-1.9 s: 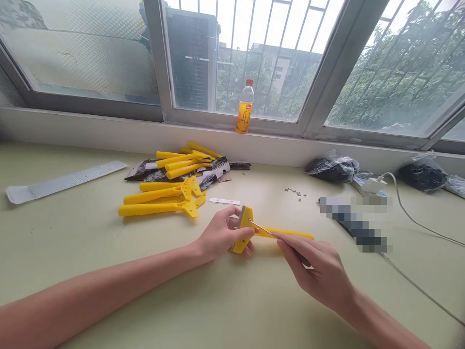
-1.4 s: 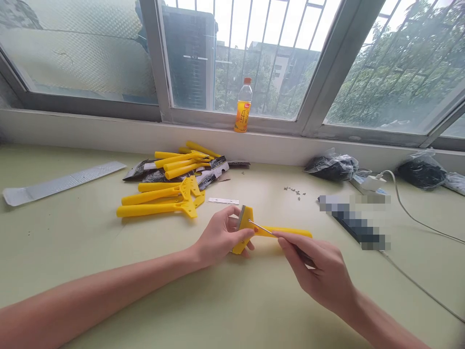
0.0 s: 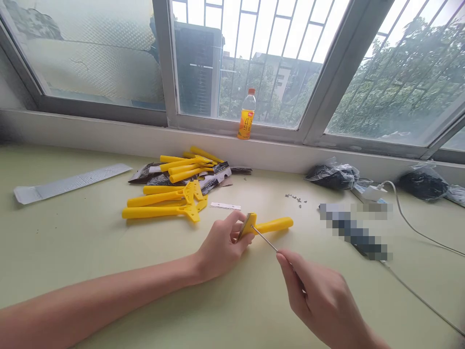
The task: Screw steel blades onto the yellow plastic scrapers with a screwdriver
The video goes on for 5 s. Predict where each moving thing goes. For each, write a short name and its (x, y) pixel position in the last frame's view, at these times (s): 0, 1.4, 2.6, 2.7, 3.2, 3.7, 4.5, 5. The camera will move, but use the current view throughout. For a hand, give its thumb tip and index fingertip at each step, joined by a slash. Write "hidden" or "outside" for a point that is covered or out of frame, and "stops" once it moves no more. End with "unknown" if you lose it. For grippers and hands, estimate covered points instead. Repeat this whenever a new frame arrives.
yellow plastic scraper with steel blade: (260, 228) (259, 225) (257, 224) (257, 223) (245, 209) stops
small screwdriver: (280, 254) (280, 249) (280, 248) (281, 243) (269, 227) (265, 224) (267, 227) (269, 226)
right hand: (283, 264)/(279, 266) (285, 261)/(284, 260) (279, 252)/(283, 254) (278, 247)/(287, 249) (278, 237)/(271, 232) (271, 230)/(271, 230) (269, 232)/(273, 237) (270, 229)/(272, 234)

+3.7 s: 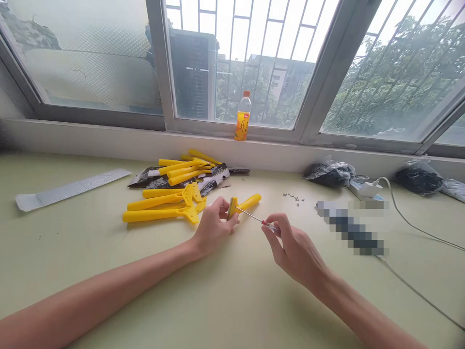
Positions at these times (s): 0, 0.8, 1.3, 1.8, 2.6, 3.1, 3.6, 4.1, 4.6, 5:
yellow plastic scraper with steel blade: (240, 207) (242, 207) (243, 209) (247, 210) (250, 220) (248, 214) (252, 219) (254, 225) (255, 219) (257, 229)
small screwdriver: (263, 223) (265, 226) (266, 224) (269, 225) (277, 230) (271, 231) (276, 235) (275, 233) (276, 237) (277, 238)
left hand: (244, 214)/(230, 214) (244, 216)/(230, 216) (245, 216)/(230, 215) (247, 219)/(240, 216) (247, 215)/(254, 209) (248, 218)/(254, 209) (252, 230)/(261, 218) (253, 223)/(260, 216) (259, 243)/(267, 228) (259, 230)/(265, 219)
right hand: (268, 229)/(269, 229) (267, 230)/(271, 236) (267, 227)/(270, 232) (270, 223)/(276, 239) (278, 236)/(281, 244) (272, 229)/(273, 241) (278, 236)/(282, 248) (273, 239)/(275, 238) (276, 232)/(280, 251) (280, 245)/(275, 245)

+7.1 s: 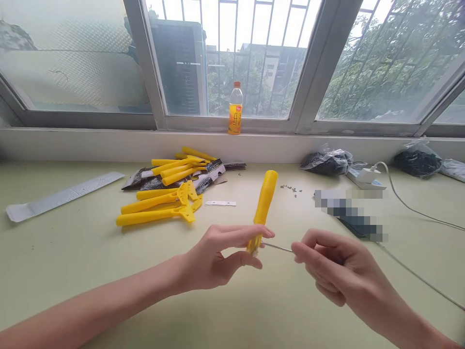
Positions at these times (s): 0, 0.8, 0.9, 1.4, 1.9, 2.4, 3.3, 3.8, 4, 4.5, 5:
yellow plastic scraper with steel blade: (261, 215) (244, 216) (243, 214) (249, 214) (249, 213) (250, 217) (249, 220) (249, 221) stops
small screwdriver: (294, 252) (305, 190) (301, 192) (295, 191) (301, 192) (295, 186) (271, 236) (269, 240) (266, 242) (266, 242) (283, 229)
left hand: (256, 260)/(276, 238) (239, 210)/(244, 199) (240, 211)/(244, 202) (238, 209)/(248, 208) (244, 223)/(252, 207) (256, 240)/(257, 216) (256, 236)/(253, 224) (252, 233)/(253, 224) (247, 233)/(253, 226) (248, 223)/(252, 226) (249, 224)/(246, 225)
right hand: (294, 248)/(307, 270) (307, 193)/(302, 192) (304, 193)/(299, 190) (296, 190)/(294, 194) (300, 189)/(296, 193) (298, 188)/(294, 192) (272, 239)/(266, 242) (271, 244)/(260, 242) (269, 246)/(257, 243) (270, 246)/(256, 243) (286, 234)/(279, 237)

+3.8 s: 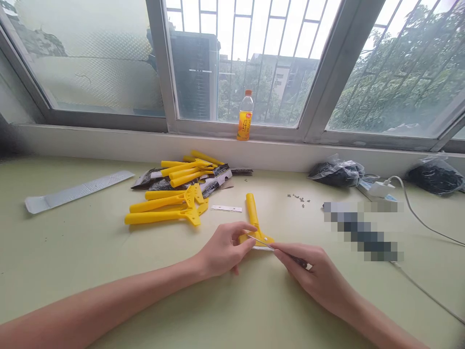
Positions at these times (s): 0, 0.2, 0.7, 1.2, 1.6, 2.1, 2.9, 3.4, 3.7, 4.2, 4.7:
yellow plastic scraper with steel blade: (256, 228) (257, 228) (257, 228) (259, 229) (278, 235) (281, 236) (269, 223) (246, 204) (251, 207) stops
small screwdriver: (276, 249) (273, 252) (272, 252) (292, 239) (283, 237) (290, 237) (290, 227) (316, 202) (309, 198) stops
left hand: (259, 241)/(260, 232) (254, 241)/(260, 233) (256, 230)/(259, 233) (256, 231)/(253, 232) (276, 246)/(270, 249) (274, 266)/(281, 251) (256, 240)/(251, 249) (242, 213)/(235, 219) (244, 220)/(237, 220) stops
right hand: (278, 254)/(266, 251) (276, 256)/(263, 252) (277, 256)/(263, 251) (294, 245)/(287, 247) (273, 243)/(281, 263) (281, 239)/(284, 259) (298, 225)/(293, 241) (317, 206)/(314, 208) (301, 201)/(307, 205) (305, 206)/(307, 206) (309, 207)/(309, 210)

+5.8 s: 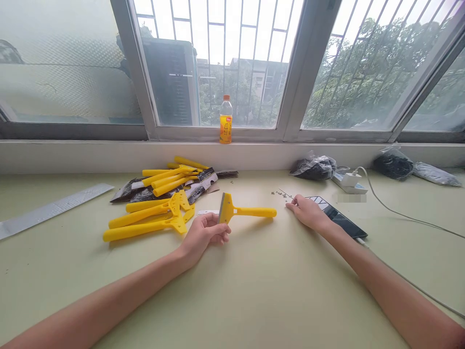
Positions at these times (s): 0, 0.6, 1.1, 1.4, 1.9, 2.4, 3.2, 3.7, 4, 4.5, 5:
yellow plastic scraper with steel blade: (238, 210) (229, 208) (231, 207) (232, 208) (233, 210) (236, 212) (236, 210) (240, 216) (238, 214) stops
small screwdriver: (293, 199) (229, 208) (220, 212) (225, 215) (230, 221) (227, 228) (238, 214) (248, 219) (245, 218) (243, 218) (240, 220)
right hand: (289, 203)/(292, 207) (226, 218)/(235, 224) (219, 218)/(225, 224) (221, 218)/(228, 225) (228, 221)/(228, 227) (235, 225)/(230, 229) (234, 221)/(240, 228) (248, 220)/(256, 229) (243, 219)/(249, 224) (240, 221)/(245, 228) (236, 221)/(241, 229)

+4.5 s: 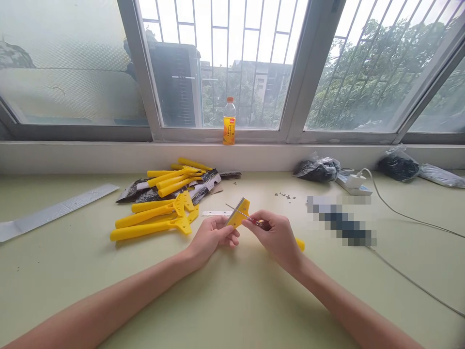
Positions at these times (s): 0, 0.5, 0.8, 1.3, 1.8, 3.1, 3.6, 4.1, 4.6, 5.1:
yellow plastic scraper with steel blade: (242, 213) (242, 212) (243, 209) (244, 210) (243, 208) (251, 220) (251, 222) (251, 221) (251, 222) (246, 216)
small screwdriver: (250, 218) (247, 220) (239, 220) (241, 218) (237, 222) (246, 266) (238, 265) stops
small metal screw: hidden hidden hidden hidden hidden (221, 286) (221, 286) (225, 267) (229, 250) (233, 235)
right hand: (245, 221)/(250, 228) (241, 221)/(246, 230) (236, 220)/(241, 233) (238, 219)/(239, 227) (235, 223)/(232, 229) (261, 269)/(254, 268) (247, 281)/(236, 272) (226, 283)/(221, 296) (239, 281)/(228, 296) (241, 240)/(233, 244)

